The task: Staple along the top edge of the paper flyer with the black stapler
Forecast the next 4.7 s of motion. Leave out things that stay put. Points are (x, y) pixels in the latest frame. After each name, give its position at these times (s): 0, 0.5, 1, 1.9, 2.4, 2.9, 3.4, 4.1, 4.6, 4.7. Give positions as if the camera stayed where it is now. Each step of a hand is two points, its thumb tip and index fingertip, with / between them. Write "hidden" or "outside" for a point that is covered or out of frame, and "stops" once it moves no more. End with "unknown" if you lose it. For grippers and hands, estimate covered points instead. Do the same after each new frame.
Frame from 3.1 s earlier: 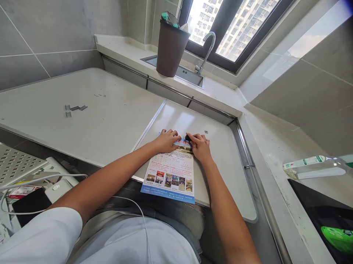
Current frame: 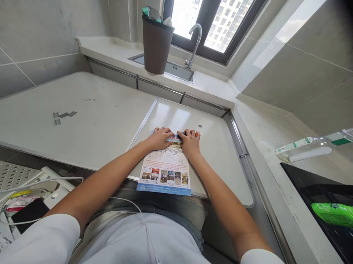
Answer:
black stapler: (181, 136) (185, 131) (196, 128) (204, 153) (205, 154) (190, 141) (162, 133) (182, 144) stops
colorful paper flyer: (167, 162) (165, 160) (165, 160) (201, 165) (199, 166) (186, 151) (156, 144) (178, 154) (183, 156) (183, 156)
small strip of staples: (200, 125) (200, 125) (200, 125) (200, 125) (200, 125) (183, 119) (161, 111) stops
left hand: (171, 142)/(174, 137) (172, 141)/(174, 137) (172, 140)/(174, 137) (150, 121)/(153, 125) (150, 122)/(154, 126) (146, 118)/(150, 121) (137, 116)/(141, 118) (167, 134)/(172, 133) (165, 136)/(171, 137) (165, 137)/(171, 137)
right hand: (185, 140)/(178, 133) (191, 136)/(185, 126) (200, 134)/(200, 129) (208, 157)/(205, 151) (206, 136)/(205, 134) (186, 127)/(186, 121) (160, 120)/(161, 111) (181, 130)/(180, 122) (180, 148)/(181, 138) (182, 145)/(181, 137)

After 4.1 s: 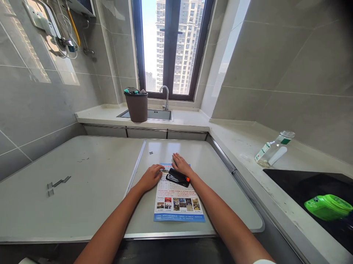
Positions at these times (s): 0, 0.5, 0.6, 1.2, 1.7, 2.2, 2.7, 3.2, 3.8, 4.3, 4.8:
black stapler: (178, 178) (175, 178) (175, 177) (176, 177) (176, 176) (175, 171) (168, 174) (177, 175) (177, 174) (176, 177) (178, 177)
small strip of staples: hidden hidden hidden hidden hidden hidden hidden hidden hidden (178, 164) (190, 156)
left hand: (161, 173)/(165, 171) (159, 176)/(165, 175) (159, 178)/(165, 175) (163, 182)/(166, 178) (163, 182)/(165, 177) (160, 168)/(161, 162) (157, 170)/(161, 168) (155, 163)/(156, 160) (167, 186)/(170, 182) (159, 168)/(163, 167) (154, 162)/(157, 167)
right hand: (173, 164)/(171, 157) (175, 185)/(174, 174) (177, 181)/(174, 173) (184, 173)/(179, 171) (184, 173)/(179, 172) (176, 176)/(174, 170) (177, 177)/(167, 175) (178, 180)/(177, 173) (167, 186)/(162, 183) (182, 168)/(178, 167) (191, 157)/(190, 158)

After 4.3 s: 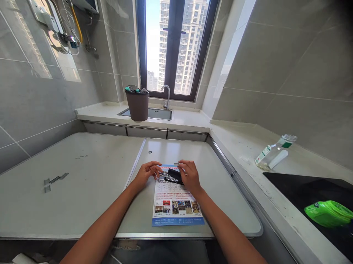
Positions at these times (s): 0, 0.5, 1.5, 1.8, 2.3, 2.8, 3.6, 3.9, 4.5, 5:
black stapler: (174, 177) (177, 177) (177, 177) (177, 177) (176, 177) (174, 176) (176, 175) (171, 181) (192, 163) (195, 166)
small strip of staples: (150, 152) (150, 152) (152, 161) (153, 164) (160, 171) hidden hidden hidden hidden hidden
small strip of staples: (176, 164) (189, 156) stops
left hand: (157, 168)/(162, 166) (153, 162)/(155, 167) (149, 162)/(153, 163) (154, 163)/(154, 163) (161, 173)/(162, 172) (163, 175)/(165, 176) (159, 176)/(162, 175) (163, 181)/(166, 170) (162, 174)/(164, 167) (161, 172)/(164, 169)
right hand: (181, 168)/(177, 167) (190, 158)/(189, 158) (191, 165)/(190, 163) (192, 161)/(191, 161) (183, 167)/(182, 163) (174, 183)/(170, 169) (175, 179)/(172, 169) (171, 185)/(167, 174) (189, 164)/(190, 159) (194, 168)/(191, 160)

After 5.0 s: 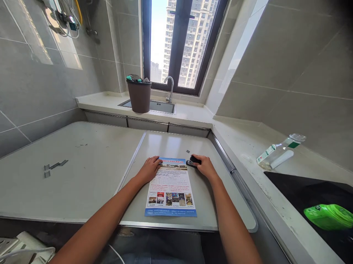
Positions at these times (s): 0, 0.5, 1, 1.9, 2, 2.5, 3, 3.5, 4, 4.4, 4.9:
black stapler: (194, 161) (193, 163) (190, 161) (185, 167) (185, 167) (186, 163) (185, 160) (183, 159) stops
colorful paper flyer: (172, 185) (174, 189) (173, 190) (168, 184) (168, 184) (170, 191) (172, 193) stops
left hand: (159, 165)/(163, 163) (157, 170)/(164, 163) (157, 172)/(167, 168) (164, 172)/(167, 165) (164, 172)/(168, 165) (166, 180)/(170, 173) stops
right hand: (193, 163)/(191, 155) (194, 164)/(190, 156) (190, 162)/(186, 155) (183, 170)/(177, 161) (182, 169)/(177, 160) (186, 163)/(181, 157) (186, 160)/(181, 155) (184, 161)/(179, 156) (184, 161)/(179, 156) stops

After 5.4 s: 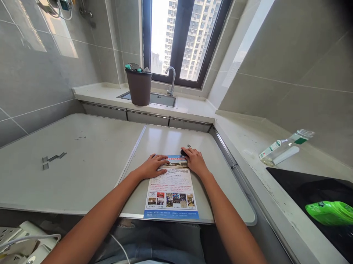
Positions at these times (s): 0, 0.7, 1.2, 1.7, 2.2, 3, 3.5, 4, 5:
black stapler: (184, 153) (168, 164) (192, 167) (192, 168) (157, 163) (169, 168) (172, 171) (172, 171) (171, 158)
colorful paper flyer: (172, 186) (169, 183) (194, 181) (192, 178) (156, 174) (169, 181) (173, 182) stops
small strip of staples: (189, 145) (189, 145) (189, 145) (189, 145) (176, 144) (149, 143) stops
left hand: (166, 171)/(170, 164) (155, 152)/(158, 154) (153, 150)/(155, 154) (148, 147)/(149, 151) (122, 138)/(124, 140) (141, 143)/(144, 145) (153, 152)/(154, 156) (156, 152)/(154, 157) (160, 163)/(161, 161)
right hand: (188, 157)/(180, 149) (170, 168)/(169, 160) (191, 167)/(193, 163) (184, 153)/(187, 147) (152, 150)/(154, 143) (165, 154)/(169, 147) (166, 156)/(170, 148) (167, 164)/(169, 159) (170, 159)/(168, 147)

